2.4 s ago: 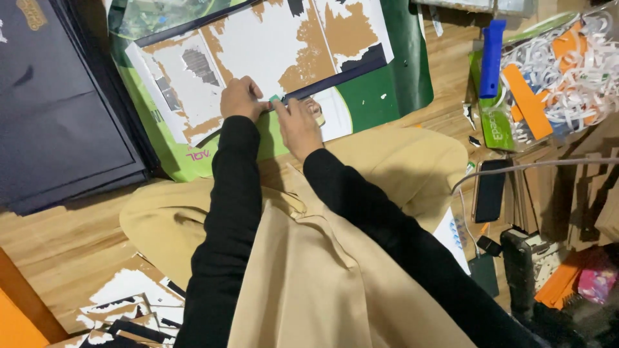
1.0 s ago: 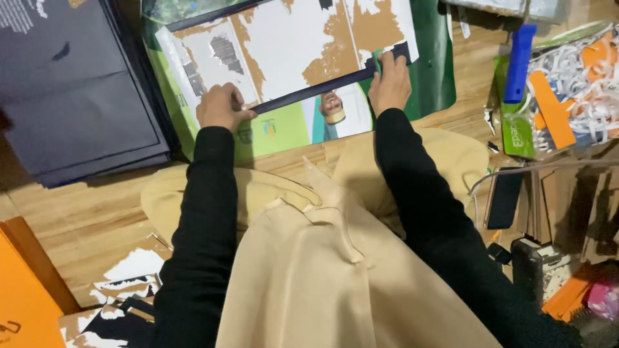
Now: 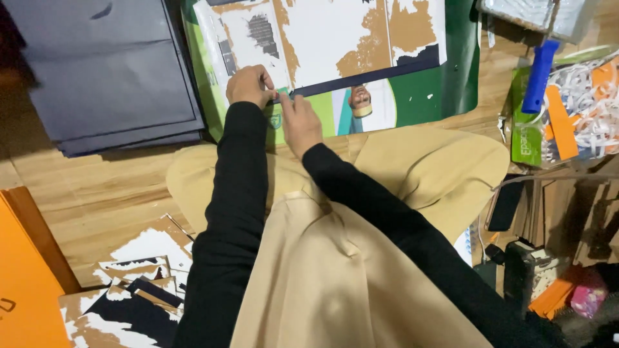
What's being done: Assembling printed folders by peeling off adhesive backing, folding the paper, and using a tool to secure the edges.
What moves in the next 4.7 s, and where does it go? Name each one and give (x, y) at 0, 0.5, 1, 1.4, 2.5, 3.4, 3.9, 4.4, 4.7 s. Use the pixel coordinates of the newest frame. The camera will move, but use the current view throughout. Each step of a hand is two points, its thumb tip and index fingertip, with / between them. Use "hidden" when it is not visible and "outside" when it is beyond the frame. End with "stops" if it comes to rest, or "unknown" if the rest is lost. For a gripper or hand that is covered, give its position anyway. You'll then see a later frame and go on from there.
small green lighter-shaped tool: (284, 94) (361, 91) (269, 106) (299, 94) (365, 68) (436, 53) (305, 91) (362, 71) (374, 65)
left hand: (272, 100)/(268, 95) (258, 101)/(256, 89) (258, 98)/(259, 90) (258, 98)/(258, 88) (265, 101)/(247, 91) (307, 90)/(281, 49) (293, 89)/(267, 53) stops
right hand: (298, 108)/(293, 92) (359, 104)/(361, 85) (277, 127)/(269, 106) (250, 127)/(250, 116) (368, 87)/(364, 70) (429, 71)/(435, 54) (317, 106)/(313, 85) (366, 90)/(365, 71) (375, 93)/(373, 69)

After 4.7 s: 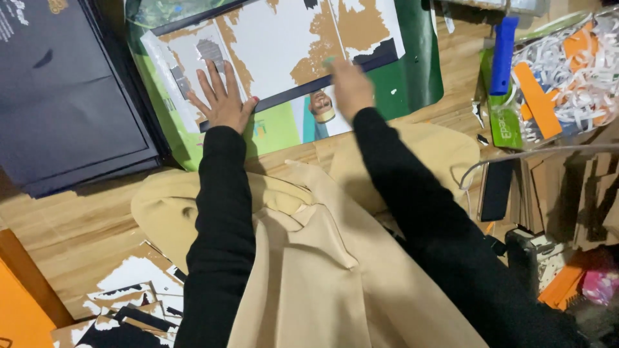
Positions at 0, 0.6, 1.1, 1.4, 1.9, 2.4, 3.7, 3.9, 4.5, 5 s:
white and brown cardboard folder with navy edges: (275, 45) (275, 45) (275, 45) (275, 45) (275, 45) (275, 45) (269, 61) (268, 58) outside (244, 9)
small green lighter-shaped tool: (330, 64) (328, 66) (267, 101) (385, 52) (380, 52) (309, 77) (340, 17) (342, 26) (362, 4) (337, 38)
left hand: (254, 97)/(224, 64) (249, 96)/(223, 64) (249, 96)/(223, 63) (249, 95)/(223, 64) (250, 95)/(223, 64) (250, 96)/(224, 65) (228, 103)/(218, 103) (229, 96)/(227, 96) outside (282, 35)/outside
right hand: (337, 92)/(329, 69) (334, 84)/(328, 71) (282, 111)/(275, 101) (375, 69)/(381, 50) (375, 71)/(377, 54) (319, 94)/(312, 80) (333, 48)/(345, 11) (333, 57)/(347, 29) (337, 24)/outside (327, 50)/(332, 31)

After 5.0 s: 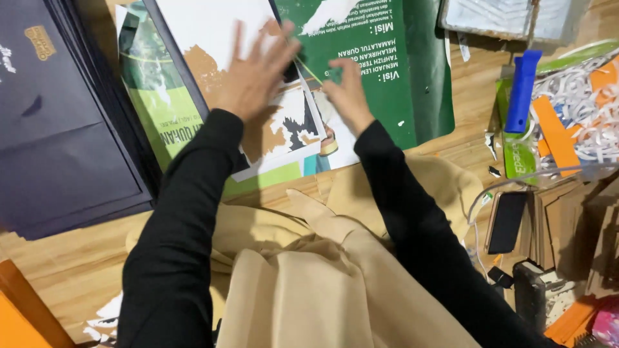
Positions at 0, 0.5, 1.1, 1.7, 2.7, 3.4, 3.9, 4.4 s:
small green lighter-shaped tool: (335, 73) (339, 83) (302, 139) (299, 74) (297, 87) (287, 46) (313, 123) (326, 166)
left hand: (272, 72)/(293, 37) (281, 93)/(294, 66) (281, 83)/(288, 63) (277, 78)/(288, 60) (274, 53)/(285, 34) (265, 33)/(274, 17) (262, 40)/(270, 20) unknown
right hand: (324, 87)/(330, 65) (340, 95)/(341, 75) (305, 139)/(301, 121) (296, 105)/(289, 90) (303, 95)/(297, 76) (291, 52)/(287, 38) (314, 132)/(311, 120) (330, 173)/(332, 164)

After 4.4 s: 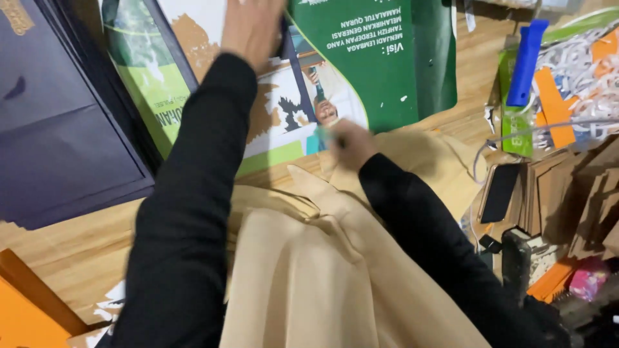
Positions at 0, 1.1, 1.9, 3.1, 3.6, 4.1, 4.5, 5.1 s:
white and brown cardboard folder with navy edges: (232, 15) (220, 1) (255, 64) (272, 69) stops
small green lighter-shaped tool: (326, 136) (319, 122) (372, 78) (303, 5) (290, 5) outside outside (319, 68)
right hand: (331, 143)/(332, 134) (325, 128)/(320, 119) (366, 93)/(376, 78) (306, 26)/(302, 6) (300, 18)/outside outside outside (327, 77)/(326, 56)

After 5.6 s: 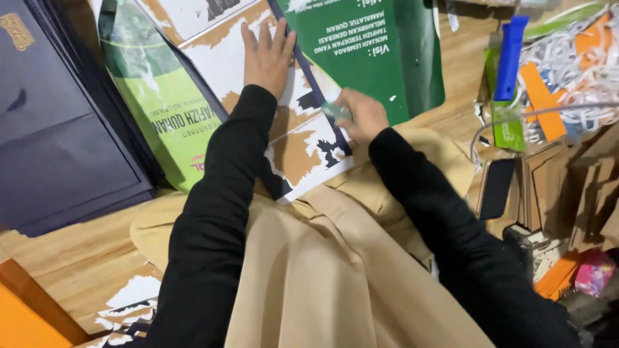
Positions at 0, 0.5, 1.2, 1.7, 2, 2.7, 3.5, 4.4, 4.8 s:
white and brown cardboard folder with navy edges: (247, 72) (244, 59) outside (226, 36) (233, 51) (238, 52) stops
small green lighter-shaped tool: (336, 110) (386, 74) (416, 72) (358, 57) (331, 56) (331, 112) (348, 99) (315, 102) (310, 116)
left hand: (285, 56)/(293, 28) (308, 64)/(318, 58) outside (211, 16)/outside (287, 70)/(293, 37) (288, 107)/(304, 88) (310, 149)/(330, 128) (313, 144)/(308, 134) (314, 141)/(305, 133)
right hand: (342, 133)/(336, 118) (389, 87)/(398, 72) (412, 71)/(423, 67) (358, 67)/(367, 50) (331, 73)/(333, 58) (334, 133)/(335, 121) (348, 109)/(355, 99) (318, 107)/(321, 94) (315, 119)/(314, 109)

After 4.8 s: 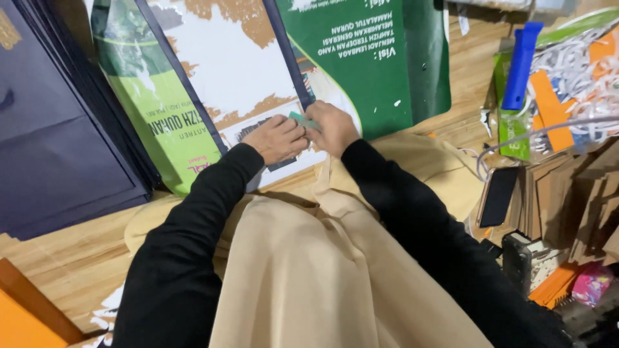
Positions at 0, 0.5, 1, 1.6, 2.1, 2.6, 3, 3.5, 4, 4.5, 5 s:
white and brown cardboard folder with navy edges: (235, 53) (235, 53) (235, 53) (235, 53) (235, 53) (235, 53) (235, 53) (235, 53) (216, 28) outside (209, 4)
small green lighter-shaped tool: (305, 121) (299, 107) (276, 52) outside outside outside (327, 7) (383, 64) stops
left hand: (307, 148)/(299, 139) (306, 146)/(297, 138) (299, 148)/(308, 131) (300, 148)/(309, 133) (299, 143)/(307, 132) (297, 142)/(305, 134) (296, 147)/(304, 137) (185, 132)/(165, 120) (207, 122)/(206, 121) (228, 91)/(243, 82) (223, 70)/(221, 90)
right hand: (310, 124)/(309, 113) (303, 106)/(304, 93) (285, 54)/(285, 44) (256, 3)/outside outside outside (318, 25)/(331, 7) (325, 110)/(328, 112) (313, 123)/(322, 106) (382, 26)/outside (390, 11)/outside

